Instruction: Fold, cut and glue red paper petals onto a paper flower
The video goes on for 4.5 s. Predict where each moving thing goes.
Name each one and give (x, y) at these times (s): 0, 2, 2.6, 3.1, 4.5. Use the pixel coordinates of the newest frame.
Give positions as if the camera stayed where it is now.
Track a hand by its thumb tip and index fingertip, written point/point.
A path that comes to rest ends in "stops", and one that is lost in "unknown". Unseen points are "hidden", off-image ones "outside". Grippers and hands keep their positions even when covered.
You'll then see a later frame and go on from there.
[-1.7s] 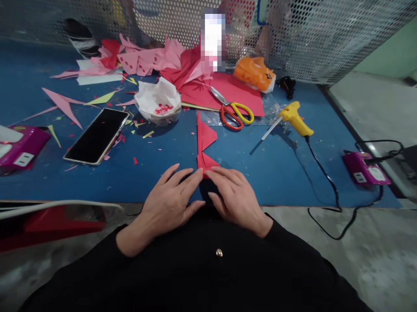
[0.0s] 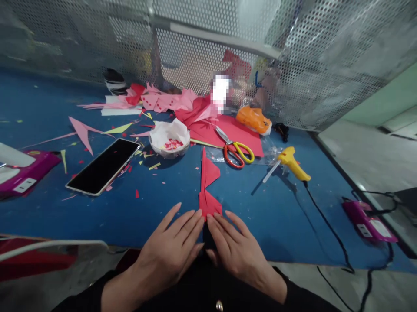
folded red paper cutout: (208, 185) (206, 184) (205, 185) (205, 187) (203, 194)
left hand: (202, 241)/(206, 220) (346, 228)/(328, 221) (213, 230)/(210, 232) (202, 231)/(204, 225) (199, 209)/(200, 195)

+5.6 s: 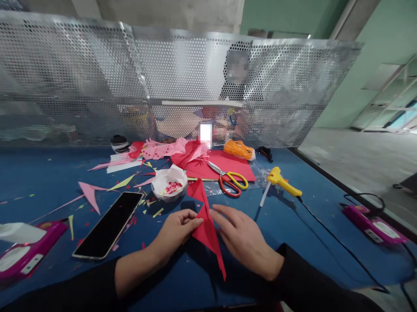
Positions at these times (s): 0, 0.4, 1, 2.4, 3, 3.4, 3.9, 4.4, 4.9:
folded red paper cutout: (206, 224) (209, 223) (214, 225) (214, 215) (214, 212) (214, 210) (212, 215) (211, 208) (215, 205)
left hand: (207, 218)/(199, 225) (209, 224)/(203, 230) (215, 252)/(213, 247) (212, 238)/(206, 241) (214, 247)/(222, 238) (221, 270)/(223, 241) (215, 269)/(213, 244) (214, 249)/(209, 252) (210, 227)/(211, 231)
right hand: (220, 227)/(208, 217) (219, 245)/(208, 234) (224, 245)/(219, 244) (223, 238)/(226, 242) (230, 239)/(226, 222) (237, 252)/(219, 227) (230, 245)/(217, 227) (213, 246)/(214, 240) (217, 221)/(210, 219)

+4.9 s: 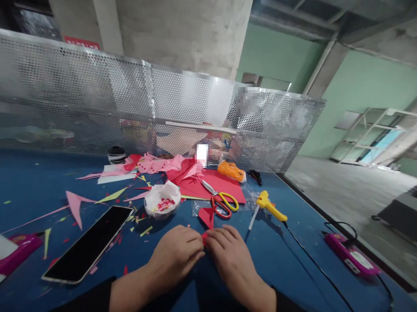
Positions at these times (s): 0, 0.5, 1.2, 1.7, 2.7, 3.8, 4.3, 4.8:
folded red paper cutout: (207, 225) (194, 218) (195, 215) (202, 215) (209, 207) (210, 247) (207, 248) (202, 225)
bunch of red and pink paper scraps: (187, 171) (187, 171) (187, 171) (187, 171) (187, 171) (186, 172) (164, 173) (171, 173)
left hand: (201, 249)/(201, 254) (190, 220)/(191, 225) (191, 216)/(188, 219) (191, 210)/(189, 212) (187, 206)/(188, 204) (199, 245)/(205, 252) (198, 245)/(204, 252) (193, 223)/(196, 229)
right hand: (208, 243)/(201, 241) (195, 218)/(193, 221) (203, 213)/(200, 213) (214, 204)/(207, 202) (225, 199)/(221, 200) (198, 168)/(200, 168) (173, 170)/(176, 170) (208, 185)/(209, 187)

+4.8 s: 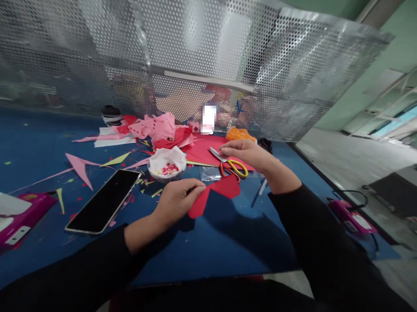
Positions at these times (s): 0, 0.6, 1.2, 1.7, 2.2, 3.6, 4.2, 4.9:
folded red paper cutout: (212, 190) (213, 190) (208, 194) (206, 198) (205, 194) (200, 188) (195, 186) (196, 187)
yellow hot glue gun: (279, 171) (279, 171) (279, 171) (279, 171) (277, 169) (240, 184) (229, 199) (227, 199)
left hand: (203, 187)/(205, 193) (206, 186)/(206, 185) (201, 191)/(200, 193) (202, 194)/(202, 199) (203, 191)/(199, 199) (199, 186)/(202, 188) (200, 178)/(202, 181) (200, 178)/(202, 181)
right hand: (219, 150)/(218, 153) (230, 181)/(232, 187) (211, 184)/(208, 191) (241, 171)/(239, 169) (280, 179)/(279, 173) (224, 187)/(227, 185) (215, 204)/(224, 201) (215, 203)/(229, 204)

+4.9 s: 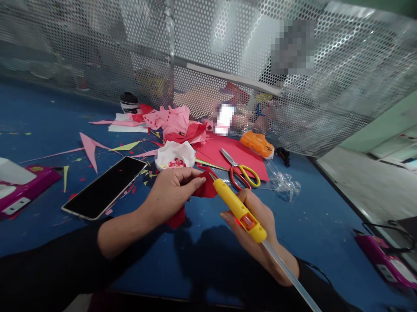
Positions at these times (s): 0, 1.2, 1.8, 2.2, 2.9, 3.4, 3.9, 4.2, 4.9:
folded red paper cutout: (203, 187) (203, 187) (203, 187) (203, 188) (202, 186) (202, 186) (204, 186) (206, 190) (212, 198)
yellow hot glue gun: (239, 210) (237, 210) (238, 211) (240, 210) (240, 209) (239, 208) (279, 184) (292, 176) (292, 183)
left hand: (209, 178)/(210, 182) (209, 181)/(210, 183) (209, 182)/(212, 180) (208, 181)/(212, 180) (207, 181)/(211, 181) (207, 180)/(211, 181) (207, 182)/(205, 181) (211, 186)/(209, 188) (209, 197)/(218, 203)

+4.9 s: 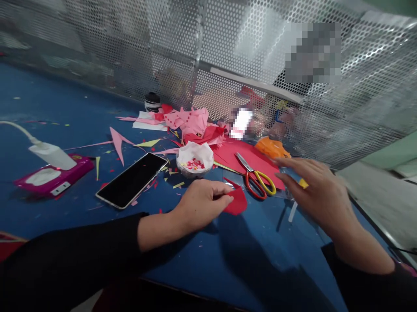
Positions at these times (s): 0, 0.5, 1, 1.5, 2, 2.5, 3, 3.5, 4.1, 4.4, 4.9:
folded red paper cutout: (234, 200) (220, 171) (199, 151) (204, 164) (193, 162) (195, 164) (196, 164) (197, 165) (198, 165) (199, 167) (202, 169)
white paper-lined bowl of red bits: (195, 159) (205, 169) (217, 179) (223, 188) stops
left hand: (231, 198)/(239, 205) (223, 166)/(229, 166) (205, 145)/(203, 142) (211, 156)/(208, 157) (198, 155)/(196, 152) (200, 158)/(198, 155) (199, 157)/(197, 152) (201, 159)/(201, 156) (202, 160)/(202, 159) (202, 161)/(201, 159) (204, 164)/(204, 161)

